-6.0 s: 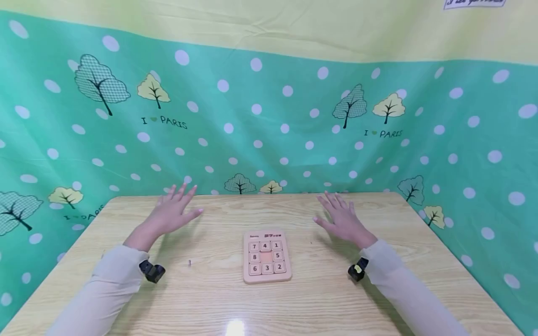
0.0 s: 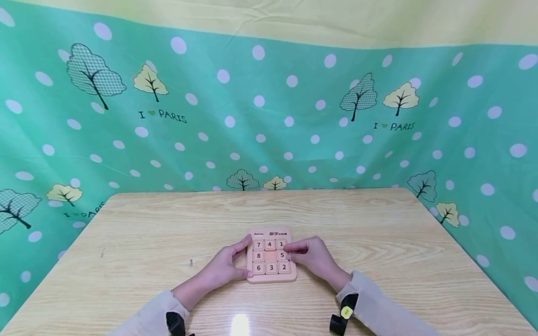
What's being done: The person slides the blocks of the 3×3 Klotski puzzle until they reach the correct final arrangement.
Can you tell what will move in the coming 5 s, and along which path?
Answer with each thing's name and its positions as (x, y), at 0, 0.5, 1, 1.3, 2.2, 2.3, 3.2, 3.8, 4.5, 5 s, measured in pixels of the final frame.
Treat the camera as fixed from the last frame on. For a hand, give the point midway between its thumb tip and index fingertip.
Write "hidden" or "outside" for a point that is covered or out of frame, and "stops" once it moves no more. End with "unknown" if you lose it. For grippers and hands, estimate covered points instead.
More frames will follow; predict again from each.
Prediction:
number 5 tile: (282, 255) (282, 255) (280, 255) (277, 254) (270, 255) stops
number 1 tile: (281, 244) (281, 244) (281, 244) (281, 244) (281, 244) (281, 244) (281, 244) (281, 244) (282, 251) (282, 255)

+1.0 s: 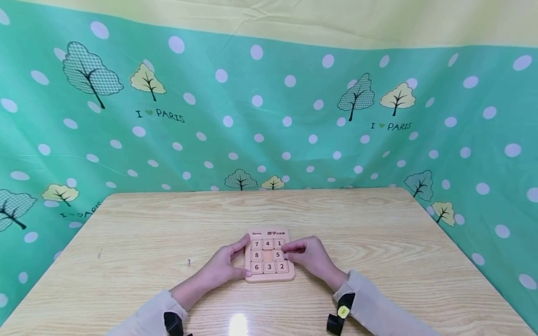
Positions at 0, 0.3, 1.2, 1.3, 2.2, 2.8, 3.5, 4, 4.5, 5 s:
number 1 tile: (279, 244) (279, 244) (279, 244) (279, 244) (279, 244) (279, 243) (280, 251) (280, 255) stops
right hand: (279, 255) (277, 255) (270, 256) (270, 256) (281, 244) (281, 245) (282, 249) (282, 253) (270, 247) (261, 244)

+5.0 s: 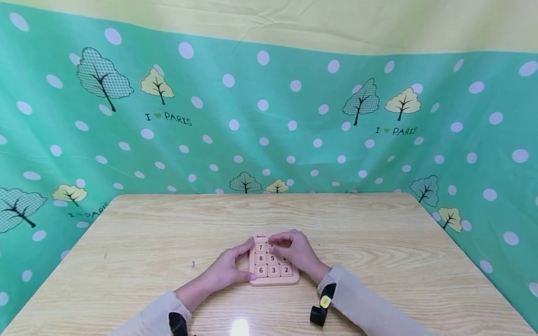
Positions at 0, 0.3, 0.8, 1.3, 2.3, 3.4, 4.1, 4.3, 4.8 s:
number 4 tile: (272, 247) (271, 247) (272, 247) (272, 247) (283, 247) (284, 246) hidden hidden hidden
right hand: (265, 246) (264, 246) (263, 247) (263, 248) (271, 248) (269, 247) (254, 249) stops

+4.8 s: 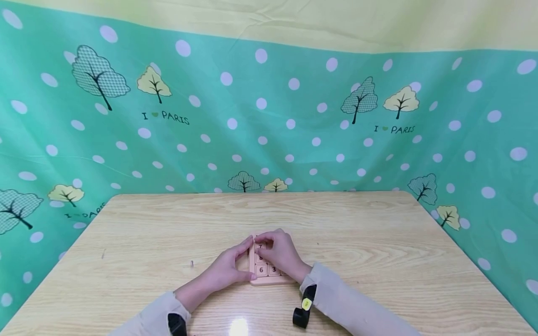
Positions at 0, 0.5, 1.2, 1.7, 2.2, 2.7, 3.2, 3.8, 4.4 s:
number 7 tile: (261, 246) (261, 246) (263, 246) (272, 245) (273, 245) hidden hidden hidden (272, 246)
right hand: (251, 247) (250, 247) (252, 248) (261, 247) (263, 248) (259, 255) (258, 259) (259, 257) (259, 250)

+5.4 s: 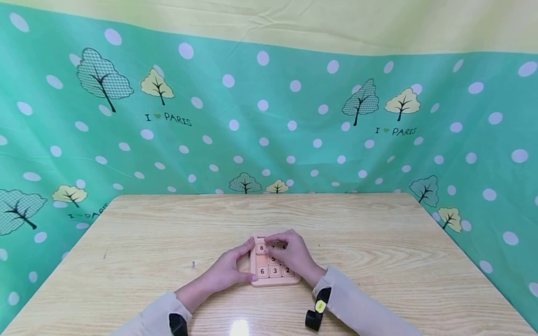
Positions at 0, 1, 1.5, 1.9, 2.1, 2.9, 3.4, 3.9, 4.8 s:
number 6 tile: (262, 271) (262, 271) (262, 271) (263, 271) (262, 270) (262, 260) stops
right hand: (261, 248) (261, 274) (262, 274) (262, 272) (261, 271) (261, 261) (262, 257) (266, 260) (278, 272)

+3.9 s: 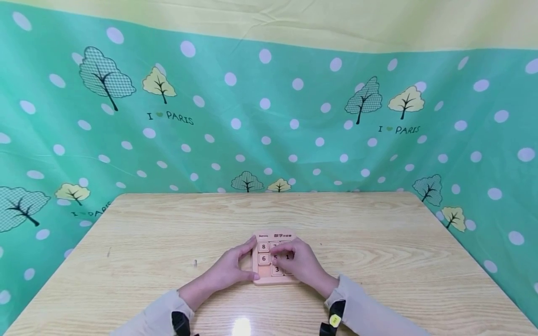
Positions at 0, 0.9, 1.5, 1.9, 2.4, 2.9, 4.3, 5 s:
number 3 tile: (277, 270) (277, 270) (273, 270) (268, 271) stops
right hand: (268, 259) (280, 271) (275, 272) (270, 272) (266, 273) (266, 272) (293, 271) (288, 273)

